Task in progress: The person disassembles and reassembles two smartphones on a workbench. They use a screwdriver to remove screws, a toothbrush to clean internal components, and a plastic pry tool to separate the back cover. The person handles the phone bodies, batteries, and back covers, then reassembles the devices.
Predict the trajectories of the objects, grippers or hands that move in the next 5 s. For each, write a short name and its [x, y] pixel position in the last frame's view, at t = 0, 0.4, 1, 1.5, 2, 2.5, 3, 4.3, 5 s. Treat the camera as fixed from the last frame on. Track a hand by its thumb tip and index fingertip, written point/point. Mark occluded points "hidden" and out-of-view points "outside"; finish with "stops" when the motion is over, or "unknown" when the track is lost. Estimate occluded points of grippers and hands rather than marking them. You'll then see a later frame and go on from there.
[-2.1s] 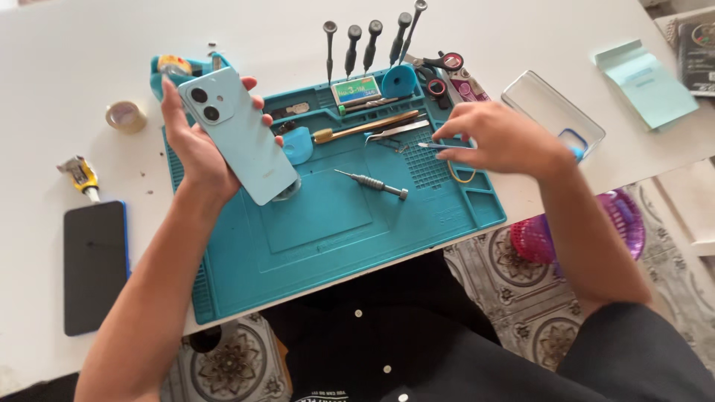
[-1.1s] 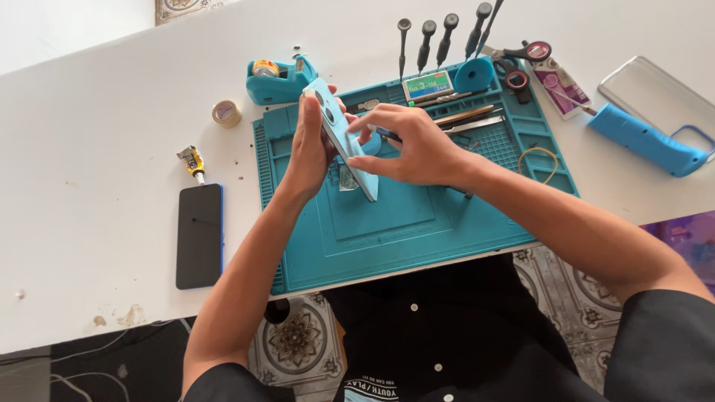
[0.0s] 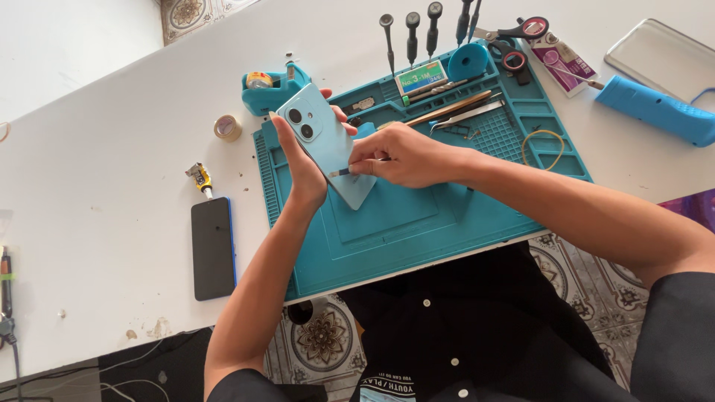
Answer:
light blue smartphone body: [326, 145] [328, 146] [322, 145] [325, 146] [323, 146] [325, 144] [325, 140] [306, 141] [307, 143]
light blue phone back cover with grey inside: [326, 145] [328, 146] [323, 145] [326, 145] [324, 145] [326, 144] [325, 140] [304, 142] [304, 144]
thin blue-handled blade tool: [352, 171] [355, 169] [364, 160] [350, 162] [364, 154] [382, 186] [383, 193] [359, 152] [359, 152]
left hand: [272, 120]/[329, 95] [275, 121]/[332, 96] [270, 118]/[317, 101] [273, 120]/[317, 101] [269, 119]/[316, 103] [270, 112]/[318, 102] [269, 105]/[328, 88] [247, 108]/[295, 101] [246, 108]/[296, 100]
right hand: [356, 173]/[350, 173] [355, 175]/[348, 172] [343, 180]/[347, 174] [345, 177]/[354, 172] [347, 175]/[351, 166] [379, 216]/[379, 213] [401, 218]/[410, 198] [366, 157]/[355, 155] [367, 158]/[359, 158]

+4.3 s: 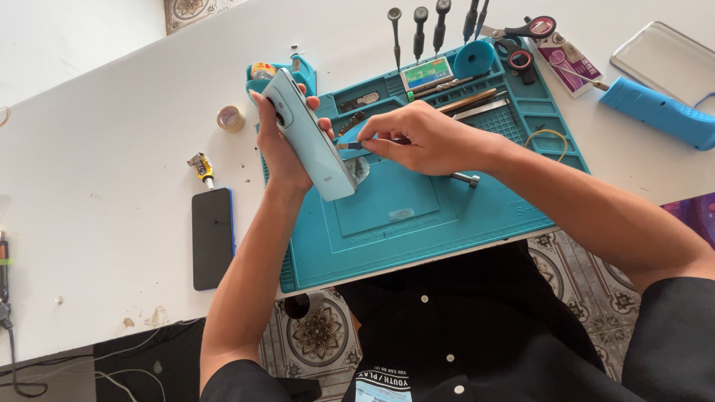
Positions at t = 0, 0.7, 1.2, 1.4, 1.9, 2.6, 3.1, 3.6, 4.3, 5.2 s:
light blue smartphone body: [309, 134] [310, 136] [323, 143] [331, 145] [331, 138] [296, 120] [308, 123] [305, 124] [306, 123] [315, 127]
light blue phone back cover with grey inside: [307, 135] [307, 137] [321, 143] [331, 145] [331, 138] [292, 122] [298, 128] [291, 130] [297, 128] [314, 128]
thin blue-handled blade tool: [363, 145] [363, 146] [369, 156] [366, 175] [376, 147] [386, 196] [382, 197] [388, 205] [387, 214] [486, 53]
left hand: [251, 98]/[300, 93] [250, 99]/[301, 92] [282, 91]/[326, 104] [291, 94]/[335, 103] [283, 92]/[332, 96] [234, 87]/[284, 82] [247, 90]/[293, 79] [248, 90]/[299, 87] [252, 91]/[299, 87] [257, 87]/[304, 87]
right hand: [370, 151]/[359, 149] [371, 152]/[362, 152] [371, 164]/[364, 163] [372, 182]/[367, 180] [370, 160]/[362, 150] [395, 210]/[397, 205] [395, 211]/[400, 205] [397, 221]/[393, 208] [404, 209]/[405, 208] [499, 63]/[498, 49]

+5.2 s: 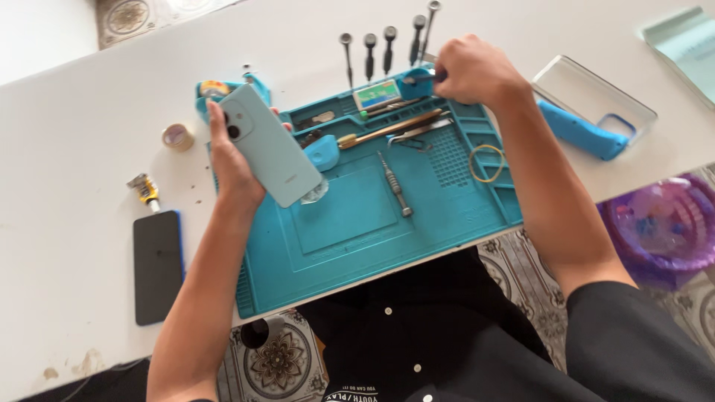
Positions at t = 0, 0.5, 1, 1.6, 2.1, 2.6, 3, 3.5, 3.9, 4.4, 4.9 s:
light blue smartphone body: [271, 145] [277, 148] [301, 154] [299, 151] [285, 151] [285, 152] [271, 149] [234, 139] [229, 138] [222, 137] [240, 145]
light blue phone back cover with grey inside: [271, 145] [254, 157] [290, 163] [341, 120] [343, 251] [367, 217] [399, 86] [409, 152] stops
thin blue-handled blade tool: [430, 77] hidden hidden hidden hidden hidden hidden [436, 107] stops
grey metal precision screwdriver: [394, 185] [394, 185] [394, 185] [394, 185] [394, 185] [394, 185] [394, 185] [394, 185] [394, 185] [394, 185] [386, 204]
flat blue plastic pry card: [322, 153] [322, 153] [322, 153] [322, 153] [322, 153] [322, 153] [322, 153] [322, 153] [311, 163] [317, 115] [354, 124]
left hand: [209, 105]/[259, 106] [199, 113]/[269, 97] [249, 123]/[287, 102] [234, 122]/[285, 105] [207, 117]/[282, 97] [204, 117]/[274, 99] [183, 123]/[264, 97] [141, 118]/[222, 87] [136, 122]/[212, 85] [123, 124]/[200, 87] [142, 118]/[227, 88]
right hand: [442, 86]/[440, 74] [377, 103]/[402, 96] [321, 181]/[311, 126] [350, 111]/[344, 109] [344, 231]/[333, 195] [377, 205]/[382, 187] [388, 100]/[407, 58] [357, 215]/[369, 183] [319, 204]/[308, 153] [330, 127]/[324, 117] [382, 203]/[407, 185]

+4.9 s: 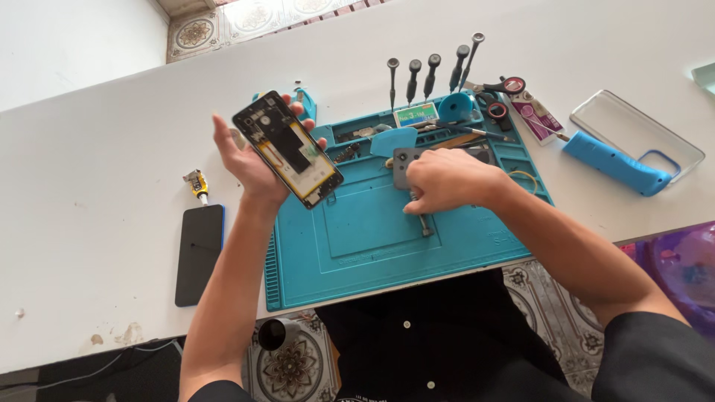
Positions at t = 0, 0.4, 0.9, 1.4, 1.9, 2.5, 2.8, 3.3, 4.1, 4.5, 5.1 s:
light blue smartphone body: [288, 150] [325, 167] [332, 178] [373, 245] stops
grey metal precision screwdriver: [419, 212] [399, 208] [395, 197] [398, 176] [393, 183] [388, 190] stops
dark blue smartphone with black screen: [200, 254] [200, 254] [200, 254] [200, 254] [207, 243] [219, 164] [292, 125] [256, 134] [286, 142] [293, 148] [302, 152]
small SIM card tray: hidden hidden hidden hidden hidden [331, 169] [358, 106] [357, 104] [337, 134] [330, 151] [329, 154]
left hand: [212, 119]/[285, 99] [282, 120]/[324, 119] [306, 121]/[347, 139] [404, 203]/[394, 188] [240, 232]/[173, 224] [252, 165]/[225, 155] [309, 132]/[263, 134] [213, 110]/[240, 104] [228, 109]/[247, 114] [274, 125]/[271, 118] [310, 147]/[289, 134]
right hand: [413, 215]/[438, 200] [414, 221]/[417, 207] [401, 206]/[403, 193] [392, 187]/[397, 170] [333, 212]/[330, 186] [332, 176]/[328, 169] [359, 118]/[351, 97] [361, 115]/[355, 92] [344, 147]/[337, 132] [338, 159]/[337, 152] [337, 163]/[338, 157]

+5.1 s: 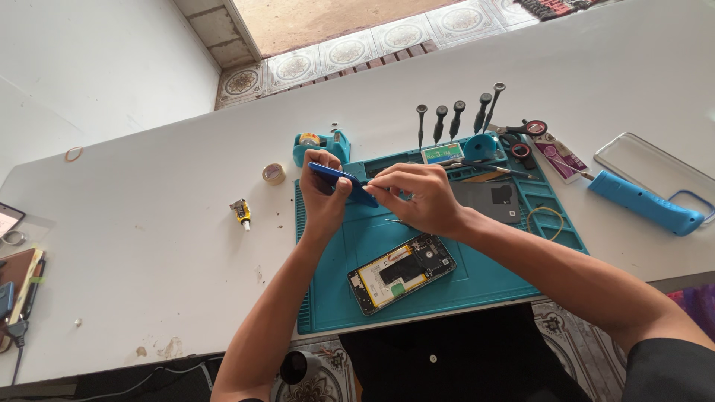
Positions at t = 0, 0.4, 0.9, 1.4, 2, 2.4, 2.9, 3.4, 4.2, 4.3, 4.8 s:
dark blue smartphone with black screen: [341, 183] [340, 183] [341, 184] [344, 186] [341, 185] [335, 176] [334, 176] [337, 187] [358, 183] [362, 185] [326, 169]
left hand: [348, 179]/[329, 168] [344, 176]/[326, 166] [343, 182]/[328, 169] [355, 187]/[334, 169] [308, 173]/[328, 165] [311, 171]/[330, 166] [312, 172]/[329, 166] [289, 157]/[318, 161] [356, 215]/[337, 146] [365, 211]/[349, 153] [336, 197]/[308, 154]
right hand: [370, 194]/[371, 189] [371, 192]/[373, 188] [375, 195]/[362, 188] [370, 197]/[367, 186] [359, 215]/[348, 182] [368, 205]/[348, 180] [363, 212]/[347, 183] [357, 223]/[350, 176] [380, 209]/[383, 162] [380, 212]/[383, 166] [386, 166]/[399, 133]

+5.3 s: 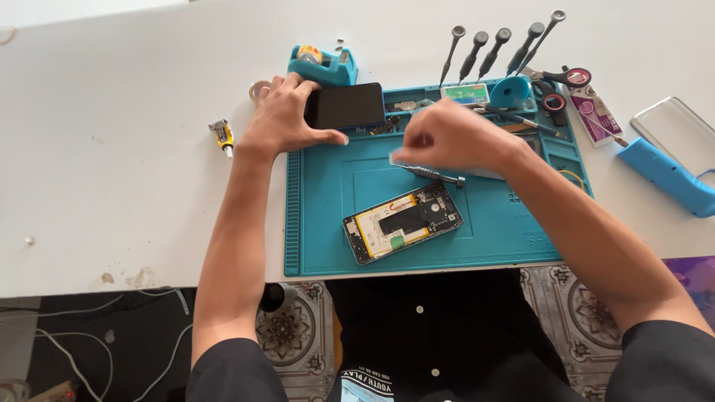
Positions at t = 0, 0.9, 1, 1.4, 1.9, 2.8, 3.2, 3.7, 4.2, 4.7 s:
light blue smartphone body: [402, 222] [364, 171] [367, 125] [327, 102] [329, 102] [331, 102] [331, 102] [327, 103] stops
grey metal precision screwdriver: [430, 174] [421, 161] [420, 160] [416, 155] [400, 148] [390, 151] [396, 149] [396, 147] [387, 148] [398, 143]
dark blue smartphone with black screen: [344, 107] [367, 102] stops
left hand: [348, 150]/[316, 88] [372, 125]/[395, 143] [340, 90]/[392, 114] [273, 59]/[343, 68] [282, 58]/[344, 69] [290, 59]/[346, 70] stops
right hand: [400, 162]/[412, 154] [396, 168]/[358, 148] [398, 147]/[379, 100] [410, 166]/[419, 154] [385, 156]/[393, 144] [382, 163]/[383, 141] [383, 162]/[383, 111] [385, 154]/[383, 121] [373, 143]/[391, 139] [384, 151]/[399, 127]

